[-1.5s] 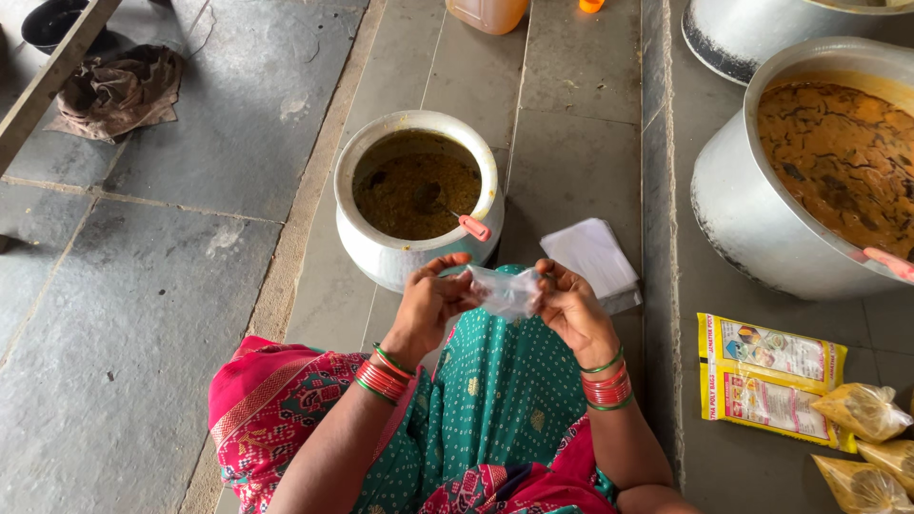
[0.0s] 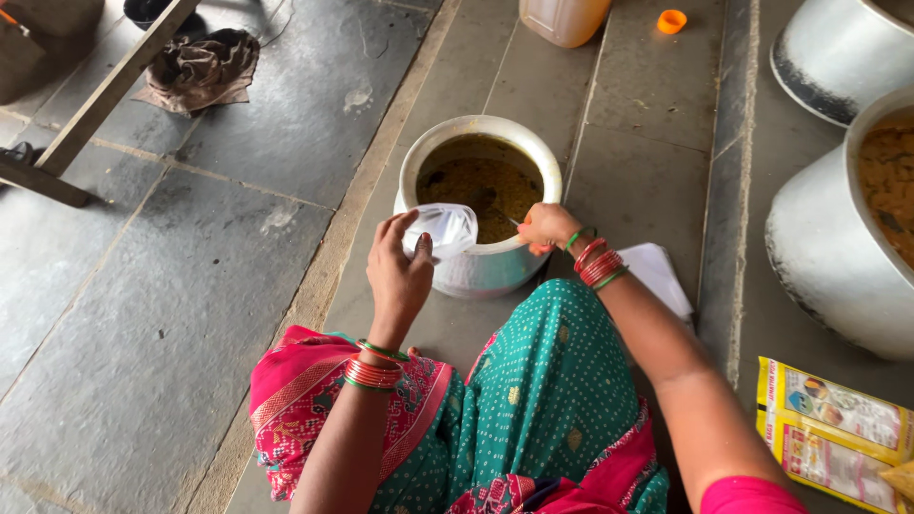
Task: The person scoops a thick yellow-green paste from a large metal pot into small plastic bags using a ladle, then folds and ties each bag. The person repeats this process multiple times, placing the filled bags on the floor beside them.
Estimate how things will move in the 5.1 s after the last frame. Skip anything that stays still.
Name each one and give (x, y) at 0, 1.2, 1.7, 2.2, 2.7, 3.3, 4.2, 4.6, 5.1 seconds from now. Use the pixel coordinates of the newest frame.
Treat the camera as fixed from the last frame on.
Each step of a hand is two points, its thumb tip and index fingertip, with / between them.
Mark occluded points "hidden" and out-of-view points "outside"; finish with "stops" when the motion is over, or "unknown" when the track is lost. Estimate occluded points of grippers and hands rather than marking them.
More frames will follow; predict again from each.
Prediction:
small clear plastic bag for paste: (441, 230) (419, 198) (434, 189) (447, 184) (471, 197) (473, 185) (464, 185) (467, 187) (470, 200)
metal ladle with pink handle: (511, 221) (486, 235) (535, 235) (547, 236) (573, 212) (537, 212) (530, 213) (546, 187) (513, 224)
left hand: (426, 238)/(415, 211) (414, 207)/(394, 189) (427, 191)/(407, 182) (443, 193)/(418, 176) (472, 212)/(448, 182) (491, 199)/(452, 166) (479, 198)/(440, 169) (479, 201)/(444, 170) (472, 206)/(447, 175)
right hand: (514, 233)/(528, 242) (537, 262)/(536, 260) (582, 283)/(579, 282) (598, 296)/(594, 288) (641, 288)/(636, 270) (604, 283)/(604, 265) (597, 284)/(600, 272) (588, 263)/(592, 249) (522, 218)/(519, 205)

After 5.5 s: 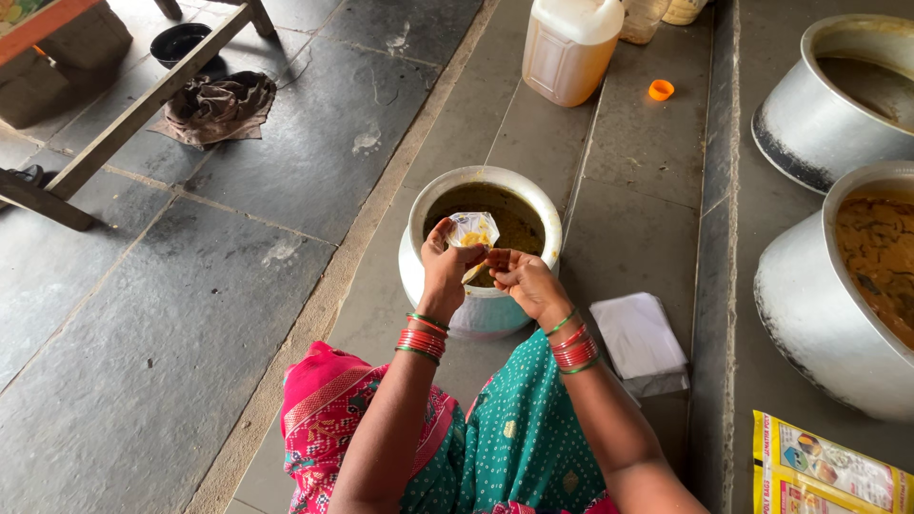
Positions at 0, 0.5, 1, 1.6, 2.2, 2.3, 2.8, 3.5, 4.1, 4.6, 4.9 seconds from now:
small clear plastic bag for paste: (473, 238) (462, 237) (474, 253) (484, 273) (483, 273) (485, 272) (497, 272) (491, 274) (473, 276) (493, 305) (483, 266)
left hand: (477, 246)/(452, 219) (463, 246)/(441, 217) (470, 256)/(461, 225) (446, 253)/(461, 245) (454, 250)/(457, 247) (472, 264)/(460, 245) (475, 257)/(478, 255) (471, 255)/(473, 251) (447, 262)/(452, 251) (444, 292)/(459, 290) (436, 297)/(445, 296)
right hand: (492, 272)/(485, 252) (527, 236)/(514, 228) (491, 237)/(490, 236) (516, 258)/(519, 247) (523, 255)/(525, 254) (527, 253)/(527, 255) (528, 266)/(533, 262) (533, 252)/(526, 249) (513, 257)/(496, 248) (522, 272)/(518, 275) (506, 291)/(493, 288)

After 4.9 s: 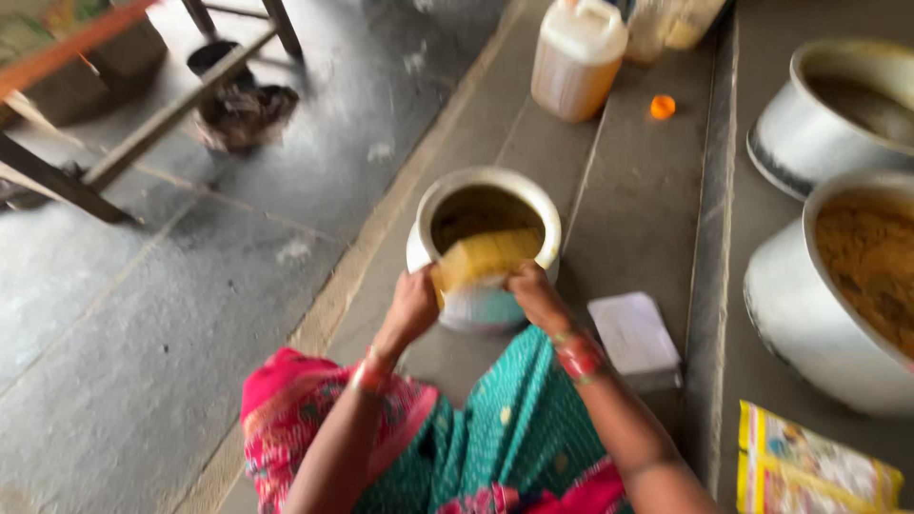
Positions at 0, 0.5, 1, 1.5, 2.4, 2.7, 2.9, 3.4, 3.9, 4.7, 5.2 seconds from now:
small clear plastic bag for paste: (486, 258) (477, 299) (493, 323) (518, 326) (580, 332) (592, 326) (595, 335) (593, 351) (568, 405) (579, 391) (576, 375)
left hand: (440, 285)/(448, 285) (430, 284)/(444, 282) (463, 337)/(469, 342) (493, 317)/(493, 331) (566, 314)/(575, 330) (571, 318)/(581, 316) (581, 331)/(587, 332) (570, 345)/(569, 359) (570, 374)/(577, 381) (569, 375)/(571, 372) (558, 379)/(582, 351)
right hand: (507, 284)/(494, 280) (504, 282)/(500, 286) (533, 324)/(523, 320) (541, 340)/(554, 299) (595, 328)/(592, 316) (612, 333)/(606, 313) (617, 335)/(615, 327) (615, 352)/(611, 351) (599, 377)/(582, 371) (595, 364)/(590, 359) (586, 352)/(583, 350)

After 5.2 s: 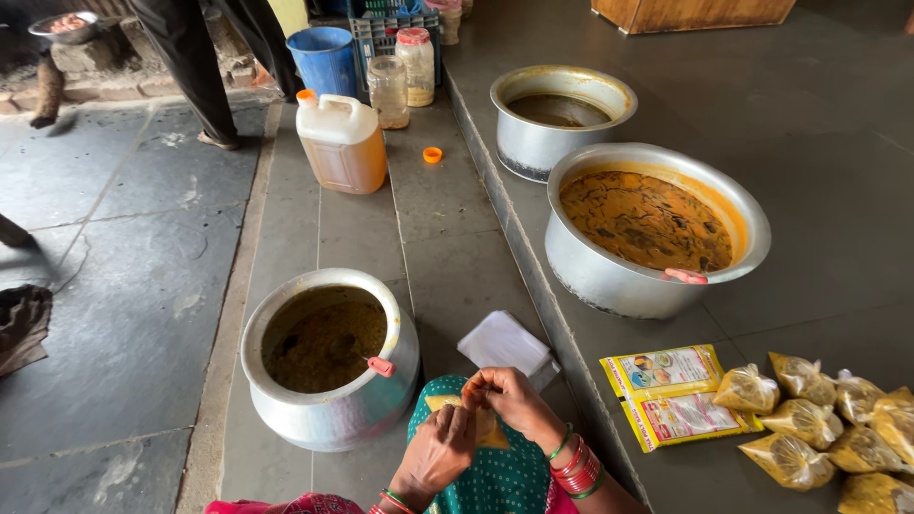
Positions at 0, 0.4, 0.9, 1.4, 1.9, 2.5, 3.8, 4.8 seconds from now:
small clear plastic bag for paste: (474, 421) (472, 413) (459, 412) (468, 398) (455, 399) (477, 447) (462, 414) (456, 429)
left hand: (461, 436)/(466, 397) (460, 412)/(459, 411) (454, 399)/(467, 403) (465, 431)/(465, 408) (438, 391)/(451, 401) (471, 419)/(467, 420) (466, 443)/(469, 416) (441, 407)/(445, 408)
right hand: (472, 394)/(469, 394) (468, 423)/(467, 392) (465, 410)/(465, 396) (490, 377)/(486, 374) (483, 396)/(473, 394) (488, 401)/(471, 397) (479, 400)/(469, 395) (467, 414)/(456, 405)

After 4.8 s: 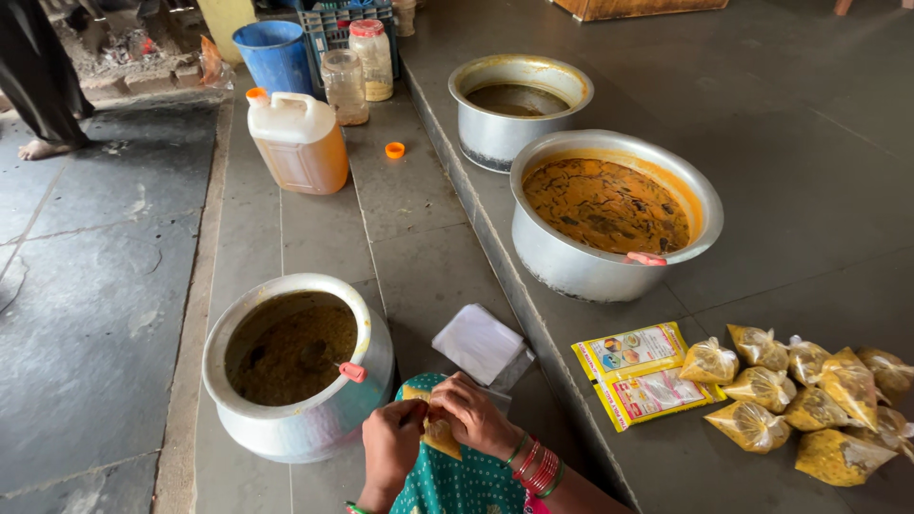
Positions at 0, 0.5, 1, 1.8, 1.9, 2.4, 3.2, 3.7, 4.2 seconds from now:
small clear plastic bag for paste: (436, 427) (436, 407) (728, 366) (737, 357) stops
empty translucent plastic bag: hidden hidden (486, 391) (486, 391) (486, 391) (486, 391) (469, 393) (478, 341) (421, 433)
left hand: (418, 407)/(422, 408) (421, 400)/(424, 395) (370, 379)/(361, 343) (286, 436)/(316, 248) (287, 432)/(323, 257) (337, 378)/(354, 324) (346, 425)/(341, 395) (379, 412)/(367, 374) (420, 393)/(405, 358)
right hand: (444, 411)/(433, 404) (458, 401)/(462, 397) (753, 345)/(768, 342) (813, 341)/(708, 216) (797, 341)/(694, 221) (509, 315)/(508, 292) (484, 398)/(487, 394) (498, 345)/(494, 353) (448, 413)/(450, 423)

